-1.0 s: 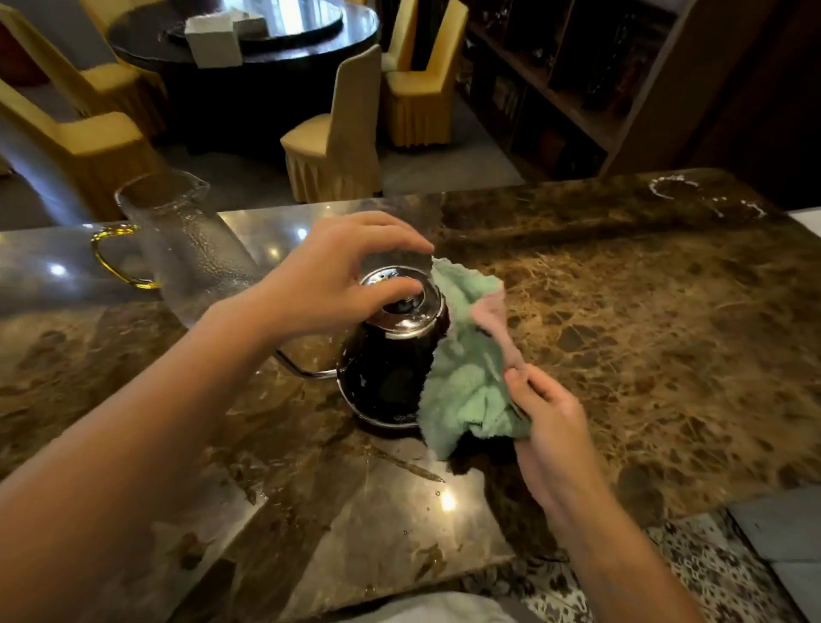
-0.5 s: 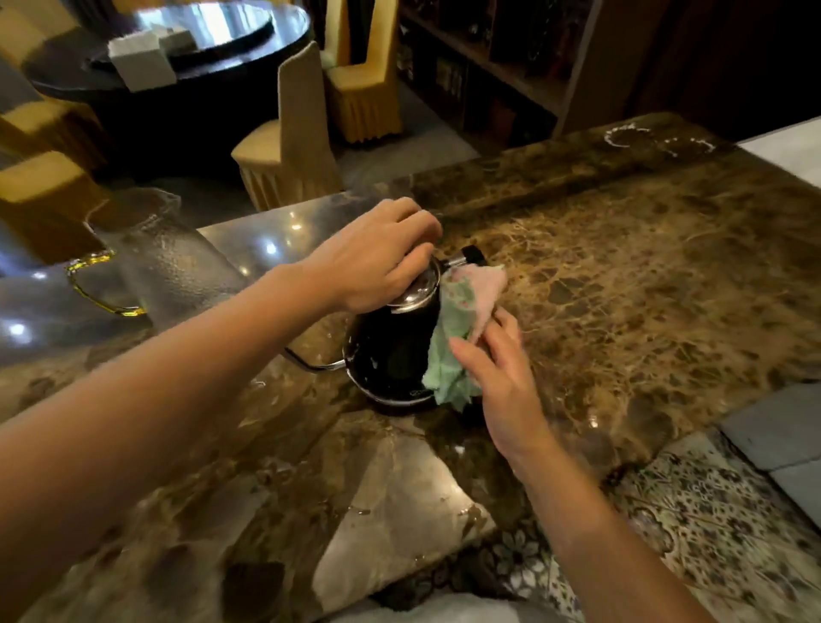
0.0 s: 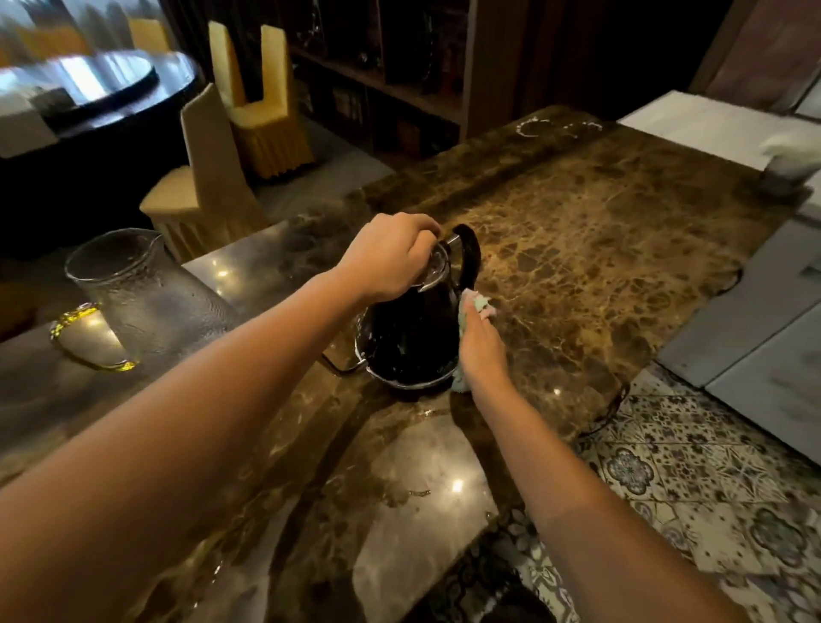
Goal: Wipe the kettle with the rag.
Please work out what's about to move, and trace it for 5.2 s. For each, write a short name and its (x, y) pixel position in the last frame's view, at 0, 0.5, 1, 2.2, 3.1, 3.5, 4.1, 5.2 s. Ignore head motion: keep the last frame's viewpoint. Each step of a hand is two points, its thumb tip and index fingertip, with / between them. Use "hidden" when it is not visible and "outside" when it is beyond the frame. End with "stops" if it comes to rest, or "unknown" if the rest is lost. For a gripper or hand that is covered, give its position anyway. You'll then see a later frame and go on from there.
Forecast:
black gooseneck kettle: (410, 321) (407, 328) (398, 326) (369, 335) (376, 340) (379, 343) (394, 354) (371, 351)
green and pink rag: (470, 312) (470, 314) (466, 296) (406, 258) (448, 354) (455, 408) (724, 285) (426, 299)
left hand: (427, 224)/(440, 228) (426, 221)/(440, 227) (416, 217)/(427, 226) (375, 225)/(396, 229) (395, 246)/(402, 257) (388, 243)/(413, 252) (386, 245)/(401, 243) (389, 243)/(376, 273)
right hand: (468, 294)/(456, 311) (469, 309)/(464, 313) (462, 292)/(457, 298) (401, 239)/(377, 237) (453, 337)/(435, 327) (496, 384)/(458, 364) (819, 260)/(742, 220) (406, 289)/(396, 291)

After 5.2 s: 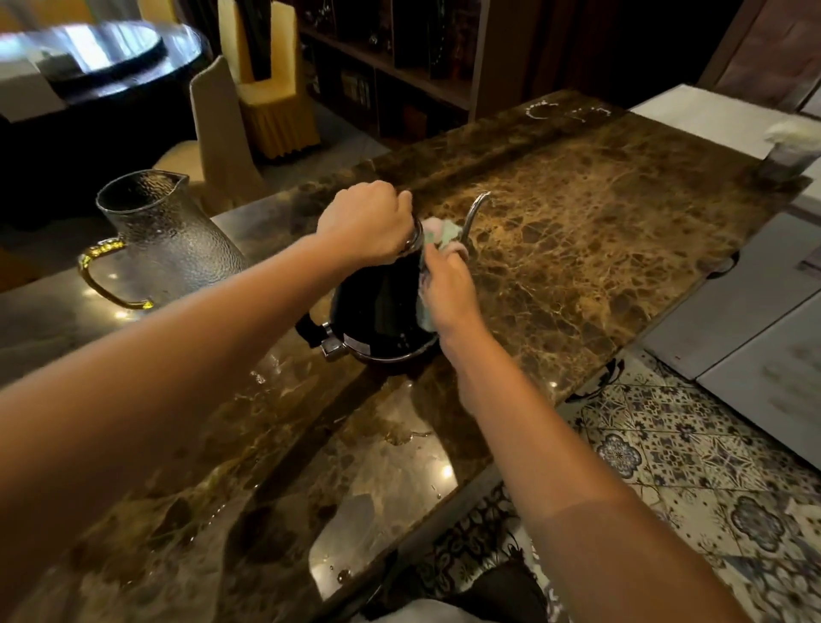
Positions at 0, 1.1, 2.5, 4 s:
black gooseneck kettle: (382, 298) (364, 310) (399, 299) (412, 292)
green and pink rag: (437, 251) (414, 252) (493, 368) (540, 286)
left hand: (405, 193)/(391, 224) (403, 191)/(387, 211) (409, 184)/(415, 191) (524, 291)/(505, 287)
right hand: (419, 237)/(408, 242) (383, 279)/(362, 320) (487, 369)/(505, 372) (541, 237)/(528, 211)

